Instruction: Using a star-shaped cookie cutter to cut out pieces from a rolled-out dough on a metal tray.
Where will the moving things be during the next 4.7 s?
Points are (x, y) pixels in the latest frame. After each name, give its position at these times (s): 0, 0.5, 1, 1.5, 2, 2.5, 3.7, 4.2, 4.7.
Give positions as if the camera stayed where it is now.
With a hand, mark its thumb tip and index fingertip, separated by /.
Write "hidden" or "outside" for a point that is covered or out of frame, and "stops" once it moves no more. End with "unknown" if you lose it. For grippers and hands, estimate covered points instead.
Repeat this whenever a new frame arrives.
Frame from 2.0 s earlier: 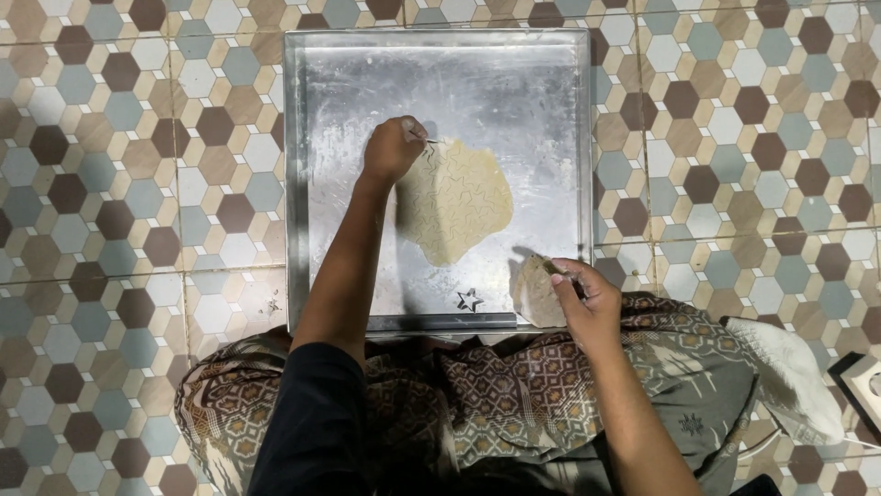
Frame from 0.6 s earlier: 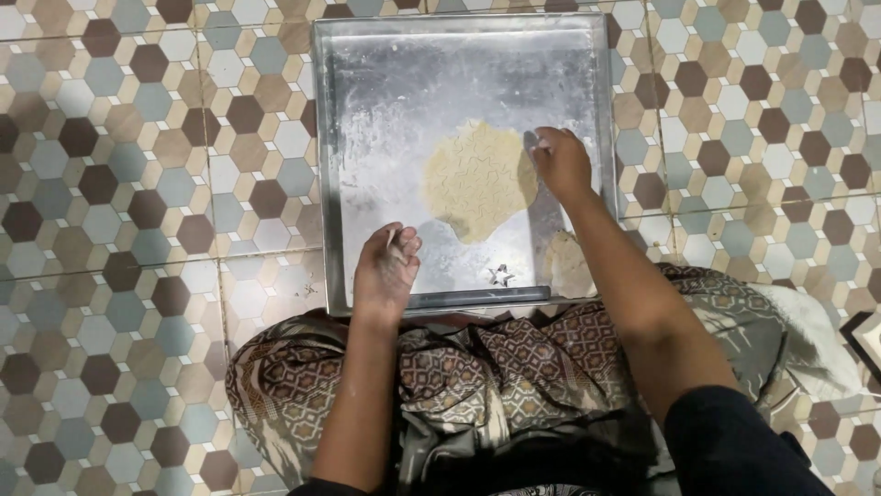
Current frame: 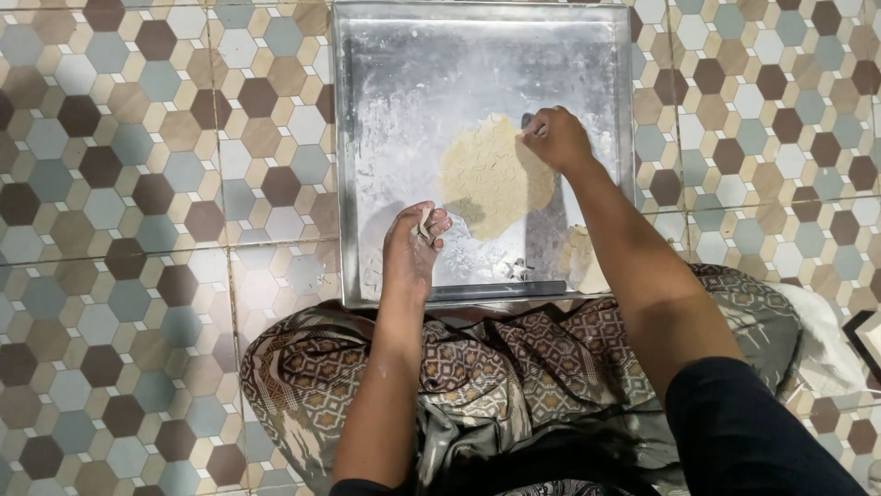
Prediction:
rolled-out dough sheet: (496, 175) (496, 175) (492, 179) (514, 175) (524, 175) (511, 174) (487, 173) stops
small dough scrap: (424, 225) (424, 223) (423, 221) (424, 221) (423, 225) (423, 223) (500, 248) stops
left hand: (417, 213)/(425, 206) (416, 212)/(424, 204) (416, 212)/(423, 202) (417, 213)/(426, 203) (417, 214)/(427, 204) (417, 212)/(426, 204) (482, 239)/(477, 218) (432, 207)/(426, 200) (438, 194)/(433, 195)
right hand: (531, 138)/(531, 131) (538, 140)/(534, 136) (532, 151)/(536, 149) (563, 155)/(566, 159) (578, 158)/(581, 159) (556, 179)/(565, 181) (538, 182)/(543, 185) stops

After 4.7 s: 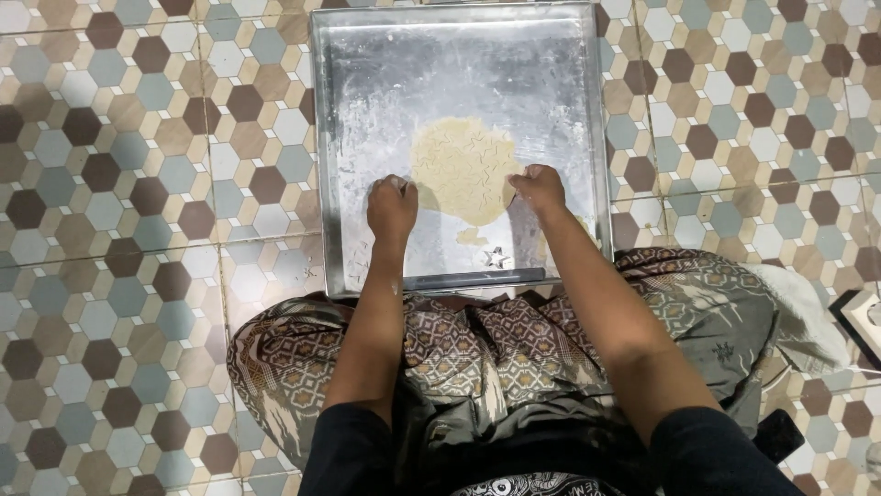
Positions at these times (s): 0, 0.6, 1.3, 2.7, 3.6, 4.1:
rolled-out dough sheet: (464, 168) (460, 155) (458, 151) (456, 160) stops
long dough scrap: hidden hidden hidden (513, 175) (518, 189) (518, 196)
left hand: (410, 187)/(406, 190) (505, 203)/(491, 165) (504, 210)/(495, 170) (504, 215)/(496, 175) stops
right hand: (515, 179)/(518, 184) (518, 175)/(519, 179) (523, 175)/(525, 178) (517, 182)/(528, 185) (526, 196)/(534, 193) (524, 206)/(539, 198)

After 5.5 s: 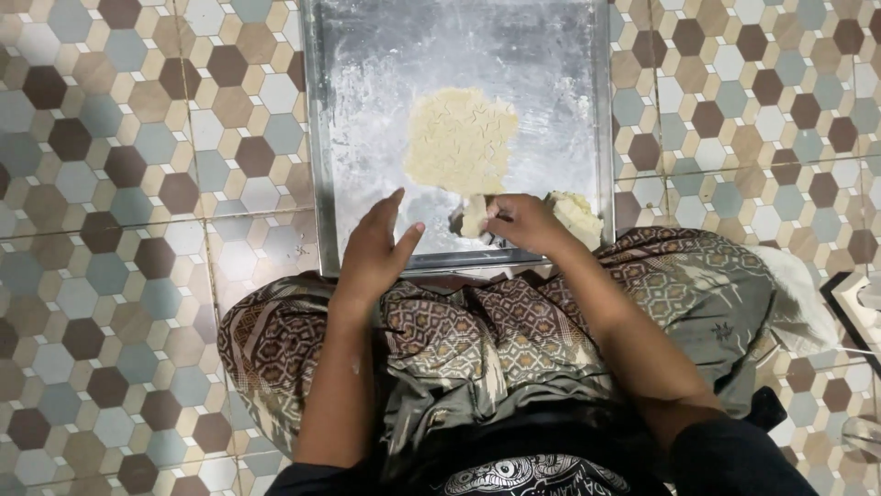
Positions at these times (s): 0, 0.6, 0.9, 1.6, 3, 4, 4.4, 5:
metal star cookie cutter: hidden hidden hidden (558, 117) hidden (572, 130) stops
left hand: (421, 220)/(402, 190) (462, 238)/(462, 216) (465, 243)/(465, 214) (463, 242)/(464, 217) (499, 164)/(489, 127) (489, 123)/(493, 113) (491, 120)/(492, 111) (502, 107)/(500, 107)
right hand: (489, 222)/(494, 219) (507, 234)/(505, 229) (500, 241)/(503, 234) (557, 132)/(564, 122) (517, 138)/(525, 130) (512, 138)/(517, 134) stops

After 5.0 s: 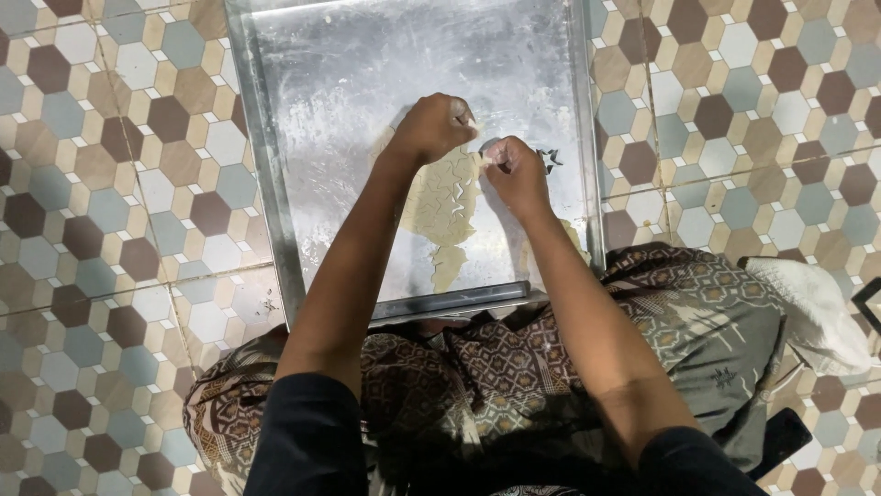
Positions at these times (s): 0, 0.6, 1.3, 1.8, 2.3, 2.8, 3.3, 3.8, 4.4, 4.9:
dough star: (471, 125) (518, 36) stops
dough star: hidden hidden hidden hidden (468, 169) (494, 144) (525, 78) stops
dough star: hidden hidden hidden hidden hidden hidden hidden hidden (496, 169) (461, 81)
left hand: (470, 133)/(469, 131) (444, 136)/(445, 113) (453, 174)/(467, 146) (450, 167)/(456, 159) (444, 173)/(450, 162) (445, 173)/(450, 162) (446, 161)/(450, 153) stops
right hand: (489, 169)/(488, 158) (492, 160)/(490, 149) (476, 158)/(472, 138) (477, 175)/(468, 155) (474, 172)/(474, 165) (504, 144)/(504, 135) (503, 171)/(503, 156) (482, 202)/(479, 181) (503, 169)/(514, 155) (509, 85)/(521, 62)

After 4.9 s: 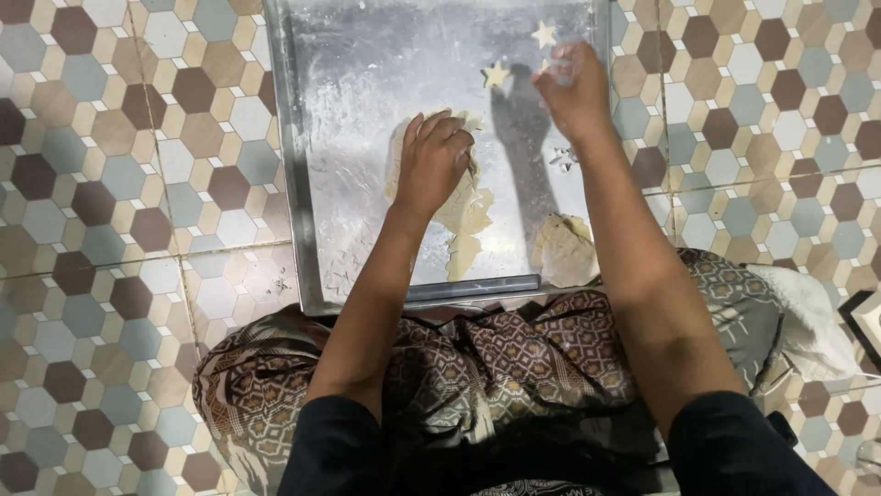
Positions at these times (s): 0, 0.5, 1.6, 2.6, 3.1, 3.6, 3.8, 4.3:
dough star: hidden hidden hidden (484, 227) (509, 223) (518, 239) (510, 193) (432, 35)
left hand: (464, 154)/(467, 143) (477, 149)/(484, 143) (444, 261)/(448, 246) (448, 266)/(452, 251) (450, 264)/(457, 249) (451, 265)/(453, 254) (454, 268)/(452, 256) (445, 263)/(444, 250)
right hand: (535, 82)/(549, 60) (489, 200)/(489, 183) (494, 215)/(490, 205) (488, 234)/(495, 225) (509, 227)/(521, 215) (516, 235)/(530, 223) (492, 196)/(507, 174) (527, 130)/(533, 116)

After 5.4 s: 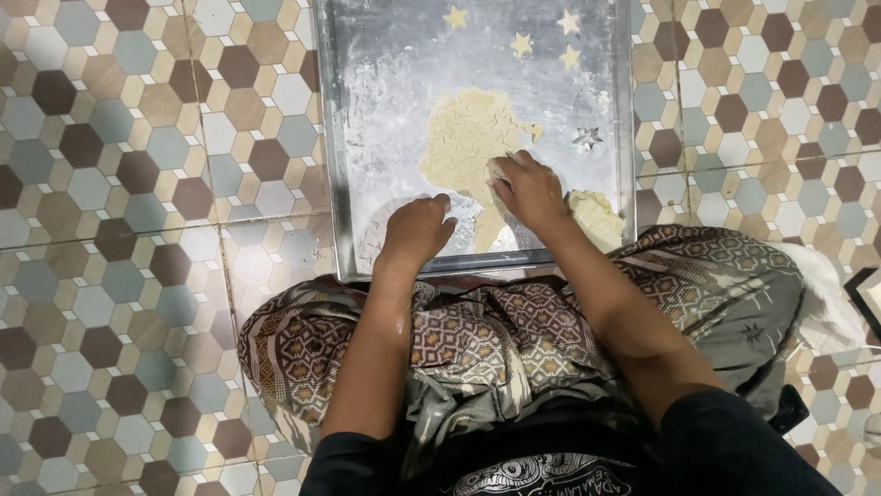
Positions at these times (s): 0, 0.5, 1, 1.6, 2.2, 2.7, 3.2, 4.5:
dough star: hidden hidden hidden hidden (493, 176) (507, 183) (485, 24) (485, 24)
left hand: (448, 221)/(443, 209) (448, 222)/(444, 209) (450, 224)/(447, 209) (453, 224)/(450, 210) (473, 205)/(468, 166) (488, 206)/(470, 166) (456, 189)/(435, 146) (429, 166)/(429, 149)
right hand: (497, 184)/(495, 163) (532, 171)/(528, 170) (514, 188)/(508, 173) (496, 185)/(505, 174) (497, 175)/(506, 169) (509, 184)/(518, 176) (521, 52)/(545, 33) (511, 140)/(517, 131)

